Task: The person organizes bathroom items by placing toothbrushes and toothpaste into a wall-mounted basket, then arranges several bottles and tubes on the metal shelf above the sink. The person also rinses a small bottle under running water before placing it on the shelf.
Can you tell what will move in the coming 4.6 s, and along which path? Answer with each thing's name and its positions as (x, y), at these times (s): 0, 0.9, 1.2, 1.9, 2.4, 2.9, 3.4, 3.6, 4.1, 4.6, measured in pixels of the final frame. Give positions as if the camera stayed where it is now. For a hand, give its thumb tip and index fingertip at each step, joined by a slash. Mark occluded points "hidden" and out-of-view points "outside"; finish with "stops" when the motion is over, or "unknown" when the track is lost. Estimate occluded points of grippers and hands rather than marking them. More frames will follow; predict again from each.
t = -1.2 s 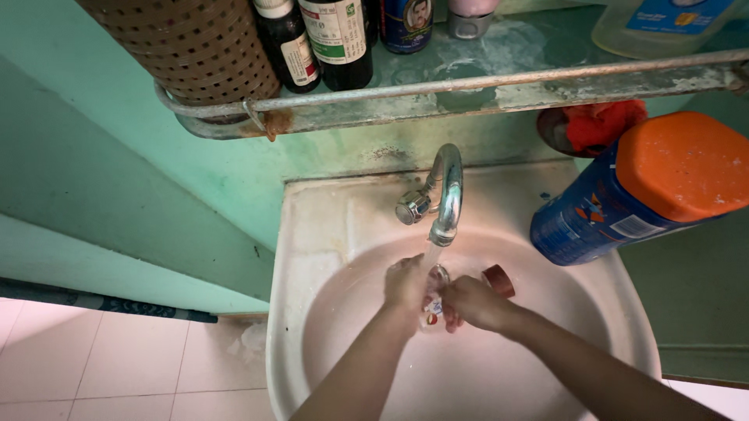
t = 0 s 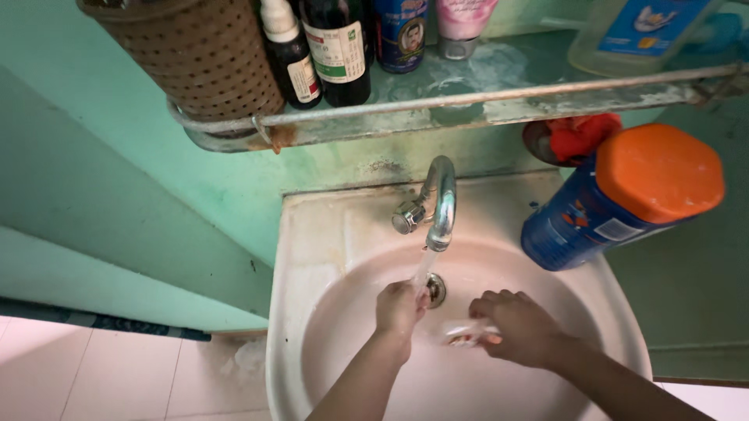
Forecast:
Lily body wash bottle with dark red cap: (475, 334) outside outside outside outside outside stops
left hand: (409, 287)/(422, 288) (397, 291)/(408, 296) (388, 286)/(400, 291) (367, 294)/(381, 297) (363, 295)/(377, 298) (393, 281)/(407, 287) (418, 275)/(430, 281) (407, 269)/(428, 271) (382, 233)/(402, 247) (414, 220)/(407, 207)
right hand: (484, 347)/(472, 319) (658, 17)/outside outside outside (428, 4)/outside outside (450, 294)/(440, 295) (421, 279)/(407, 277) (429, 274)/(421, 290) (488, 344)/(480, 346)

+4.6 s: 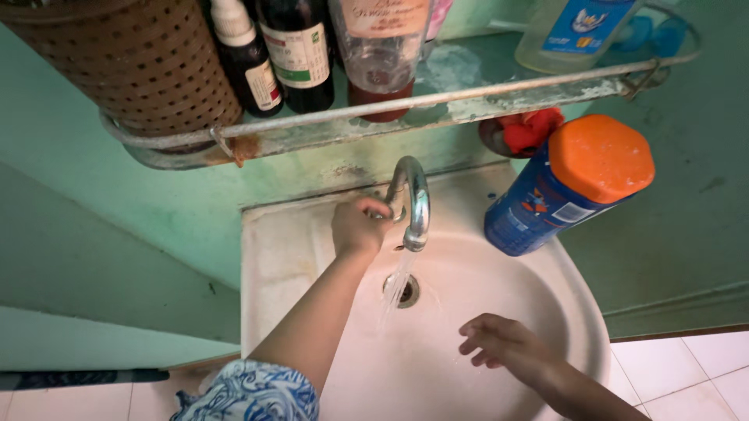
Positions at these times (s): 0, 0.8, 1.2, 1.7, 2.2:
chrome tap knob: (374, 214) (388, 220) (402, 236) stops
blue dispenser pump with clear tube: (644, 36) (644, 36) (644, 26) outside outside
left hand: (387, 220)/(378, 208) (385, 217)/(366, 214) (382, 294)/(374, 293) (588, 236)/(584, 241) outside
right hand: (472, 332)/(464, 335) (737, 49)/(737, 44) (638, 58)/(641, 9) outside outside

